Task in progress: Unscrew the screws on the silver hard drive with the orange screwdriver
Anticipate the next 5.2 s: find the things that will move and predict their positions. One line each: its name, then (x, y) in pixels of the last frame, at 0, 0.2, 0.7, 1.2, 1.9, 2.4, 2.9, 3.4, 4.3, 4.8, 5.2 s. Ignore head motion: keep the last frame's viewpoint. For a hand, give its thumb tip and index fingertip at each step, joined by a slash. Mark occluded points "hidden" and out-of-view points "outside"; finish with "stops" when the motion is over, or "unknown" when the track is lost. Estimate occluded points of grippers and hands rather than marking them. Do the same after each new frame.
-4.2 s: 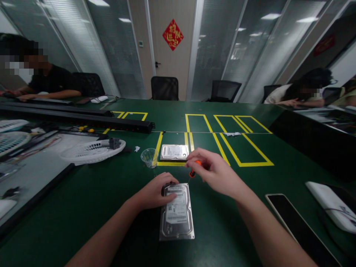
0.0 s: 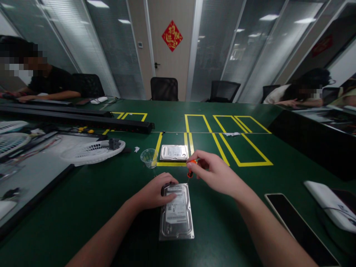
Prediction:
right hand: (189, 164)/(189, 168) (189, 165)/(191, 167) (190, 162)/(187, 167) (187, 164)/(188, 164) (187, 166)/(190, 168) (189, 163)/(187, 166) (187, 166)/(191, 165) (190, 161)/(185, 161) (188, 164)/(185, 166) (188, 168)/(193, 166) (190, 161)/(186, 167)

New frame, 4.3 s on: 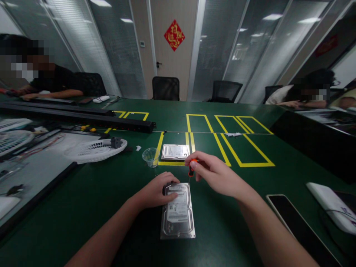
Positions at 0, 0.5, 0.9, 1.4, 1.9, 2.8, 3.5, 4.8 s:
right hand: (190, 163)/(187, 166) (189, 168)/(195, 165) (192, 161)/(187, 167) (190, 165)/(192, 165) (191, 162)/(186, 165) (191, 161)/(189, 165) stops

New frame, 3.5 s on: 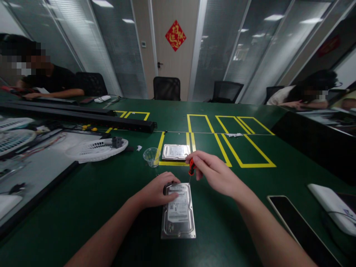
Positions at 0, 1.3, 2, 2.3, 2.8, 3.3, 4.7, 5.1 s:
right hand: (193, 157)/(188, 164) (191, 164)/(190, 166) (192, 169)/(192, 167) (194, 162)/(188, 167) (191, 168)/(193, 168) stops

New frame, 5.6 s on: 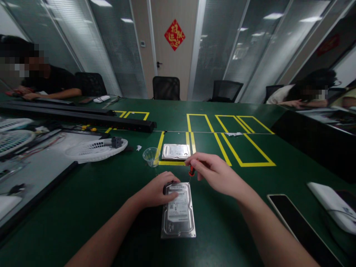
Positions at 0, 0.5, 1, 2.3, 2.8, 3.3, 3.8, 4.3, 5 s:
right hand: (191, 162)/(187, 167) (190, 166)/(195, 167) (195, 159)/(187, 161) (191, 162)/(190, 161) (190, 165)/(194, 167) (194, 159)/(187, 163) (190, 163)/(191, 164) (190, 164)/(195, 166) (192, 161)/(191, 164)

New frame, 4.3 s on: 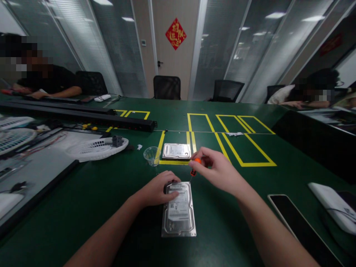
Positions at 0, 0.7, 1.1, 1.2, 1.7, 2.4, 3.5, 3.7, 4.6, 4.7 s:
right hand: (191, 163)/(196, 166) (193, 160)/(192, 163) (192, 162)/(189, 165) (194, 160)/(188, 164) (192, 165)/(192, 164) (190, 166)/(195, 167) (190, 164)/(194, 165) (192, 163)/(190, 165) (191, 162)/(188, 166) (193, 160)/(187, 163)

